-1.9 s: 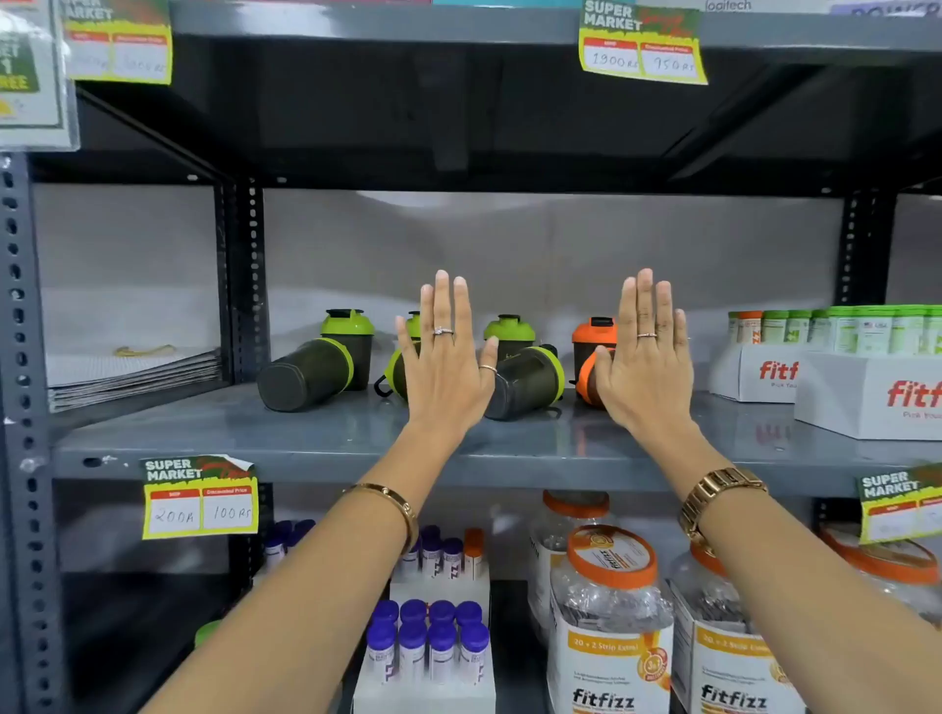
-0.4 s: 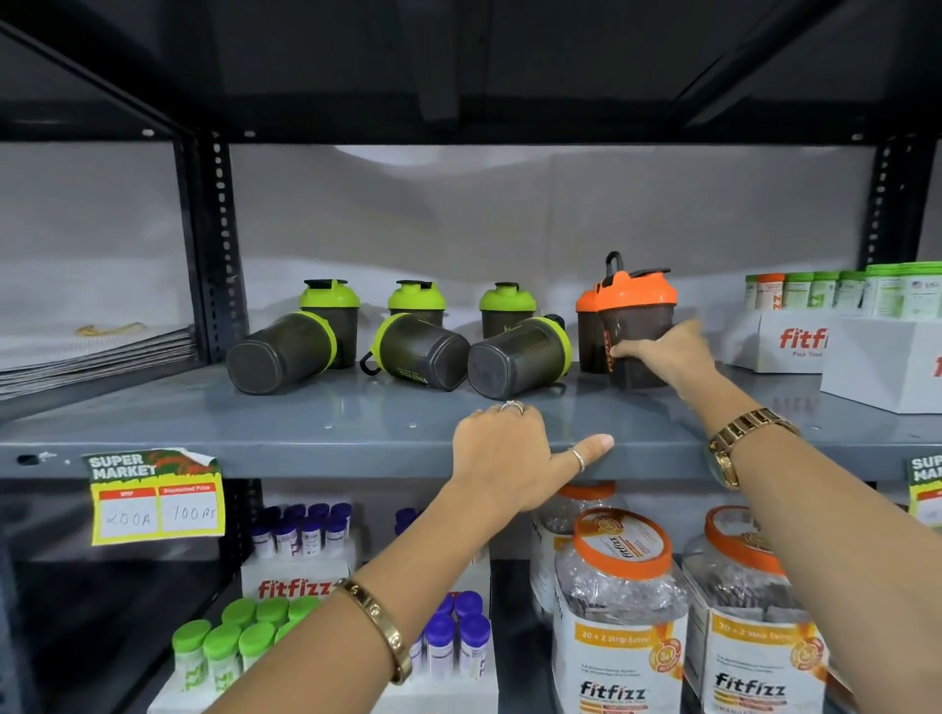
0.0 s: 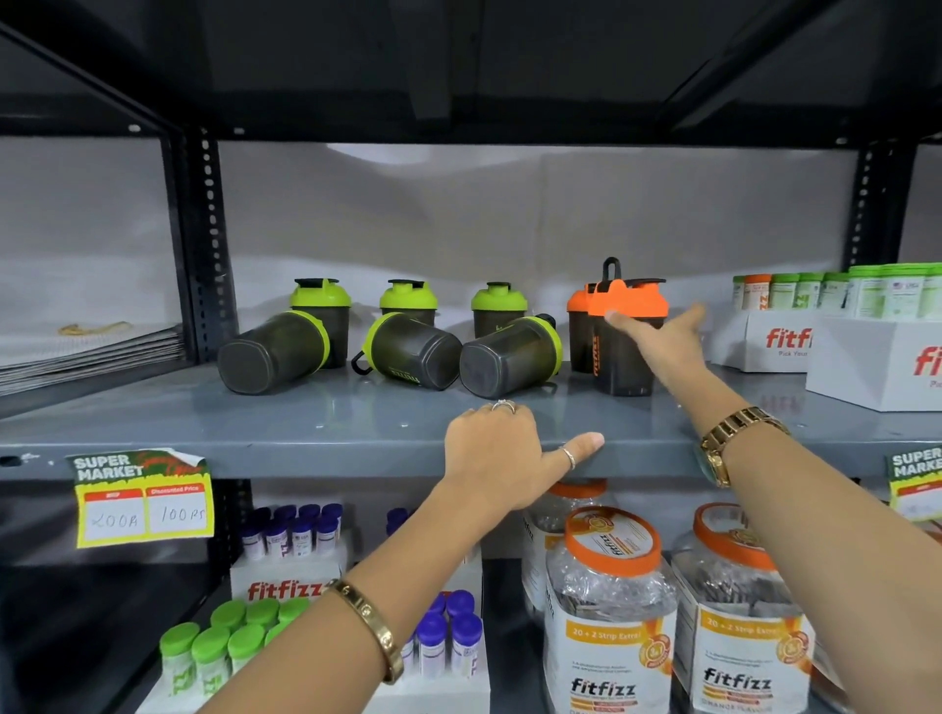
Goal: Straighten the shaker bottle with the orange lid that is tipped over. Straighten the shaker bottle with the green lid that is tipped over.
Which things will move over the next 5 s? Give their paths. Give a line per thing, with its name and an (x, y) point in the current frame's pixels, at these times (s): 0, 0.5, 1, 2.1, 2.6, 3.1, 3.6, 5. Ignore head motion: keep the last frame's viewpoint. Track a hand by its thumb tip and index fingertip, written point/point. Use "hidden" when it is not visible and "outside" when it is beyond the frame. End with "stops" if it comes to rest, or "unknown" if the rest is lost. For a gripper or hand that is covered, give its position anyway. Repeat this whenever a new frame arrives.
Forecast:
black shaker bottle with green lid: (509, 356) (509, 356) (509, 356) (509, 356) (501, 360) (509, 330) (505, 337) (512, 338)
left hand: (596, 436)/(522, 432) (596, 439)/(519, 430) (598, 439)/(521, 434) (558, 445)/(490, 431) (497, 459)/(449, 411) stops
right hand: (606, 314)/(688, 308) (573, 285)/(638, 267) (600, 305)/(624, 289) (589, 261)/(574, 259) (486, 323)/(526, 328) (498, 336)/(540, 292) (484, 254)/(543, 238) (484, 274)/(528, 268)

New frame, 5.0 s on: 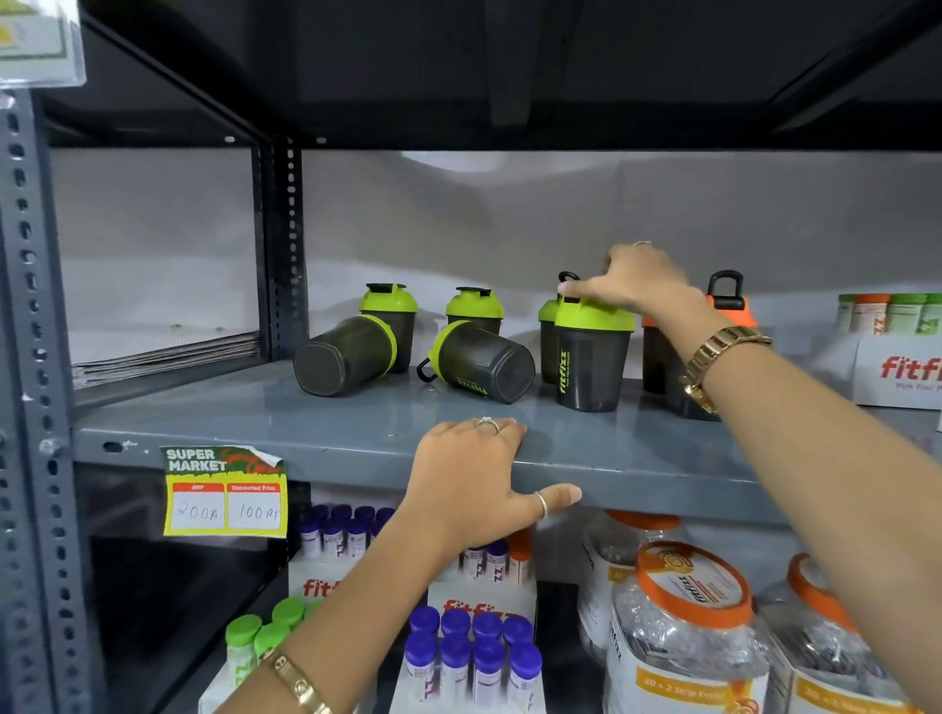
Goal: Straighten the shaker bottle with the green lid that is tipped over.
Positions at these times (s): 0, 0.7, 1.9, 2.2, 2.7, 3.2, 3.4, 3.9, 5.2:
black shaker bottle with green lid: (483, 361) (483, 361) (483, 361) (478, 363) (463, 327) (476, 342) (472, 341) (467, 345) (453, 337)
left hand: (579, 490)/(521, 432) (583, 492)/(526, 426) (522, 502)/(455, 422) (471, 489)/(414, 419) (469, 491)/(419, 416) (467, 490)/(422, 408) (467, 490)/(420, 407) (465, 489)/(416, 410) (464, 500)/(409, 421)
right hand: (562, 284)/(608, 279) (582, 310)/(596, 300) (519, 292)/(518, 277) (452, 346)/(485, 316) (453, 347)/(494, 307) (451, 360)/(526, 307) (438, 332)/(531, 308) (425, 287)/(479, 266) (494, 279)/(485, 227)

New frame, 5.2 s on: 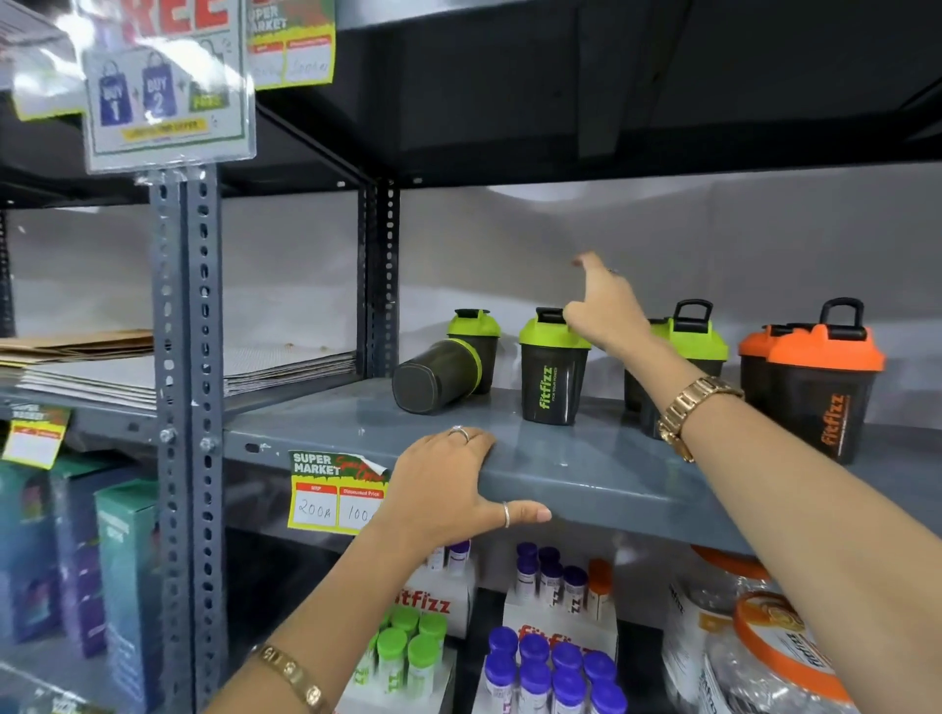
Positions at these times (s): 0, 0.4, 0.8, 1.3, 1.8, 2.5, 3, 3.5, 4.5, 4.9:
black shaker bottle with green lid: (437, 375) (437, 375) (433, 380) (439, 352) (433, 359) stops
left hand: (556, 523)/(498, 442) (448, 492)/(414, 422) (422, 486)/(395, 414) (422, 489)/(395, 414) (424, 492)/(394, 413) (419, 487)/(394, 410) (421, 485)/(394, 414) (421, 486)/(394, 415) (424, 486)/(397, 416) (446, 402)/(387, 410)
right hand: (583, 308)/(574, 258) (485, 316)/(477, 314) (416, 345)/(452, 360) (423, 363)/(470, 314) (415, 299)/(475, 275) (415, 320)/(453, 297) (406, 296)/(439, 277) (400, 306)/(433, 296) (462, 262)/(477, 247) (561, 311)/(580, 279)

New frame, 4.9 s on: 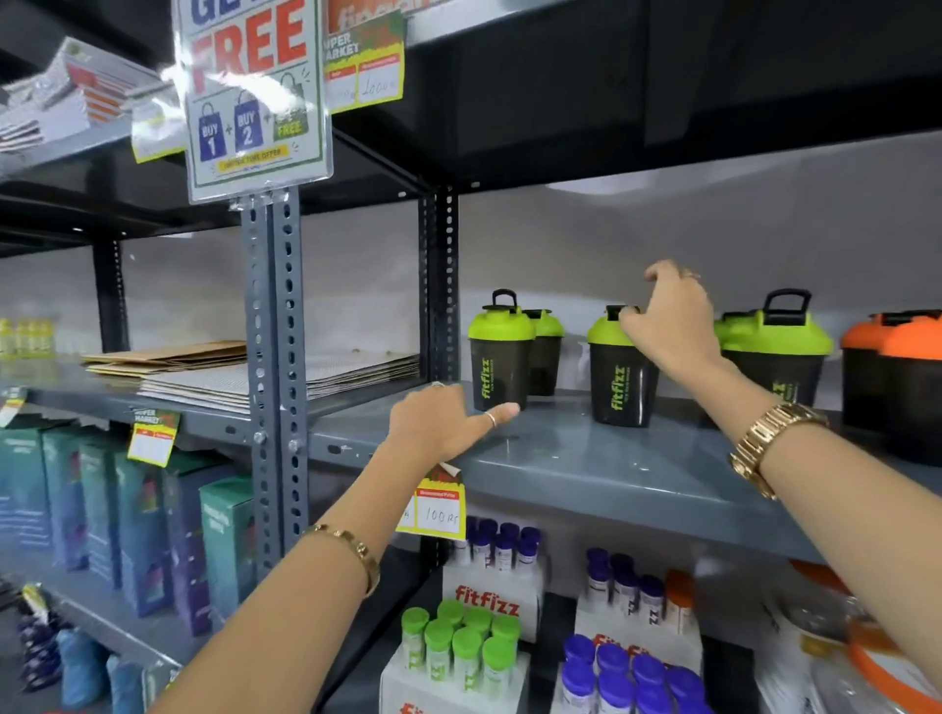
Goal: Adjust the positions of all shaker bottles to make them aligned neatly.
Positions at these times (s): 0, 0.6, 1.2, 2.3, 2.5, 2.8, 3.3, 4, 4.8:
black shaker bottle with orange lid: (918, 386) (918, 386) (918, 386) (918, 386) (918, 386) (918, 386) (937, 387) (929, 385) outside
left hand: (516, 404)/(456, 412) (530, 399)/(487, 385) (529, 392)/(476, 380) (581, 368)/(554, 318) (653, 381)/(632, 328) (743, 404)/(706, 347) (791, 425)/(728, 398) (777, 419)/(721, 396) (746, 390)/(702, 351)
right hand: (634, 307)/(653, 273) (604, 396)/(635, 382) (602, 394)/(637, 375) (763, 416)/(769, 410) (851, 419)/(874, 416) outside (903, 429)/outside (906, 425)/outside (884, 442)/outside

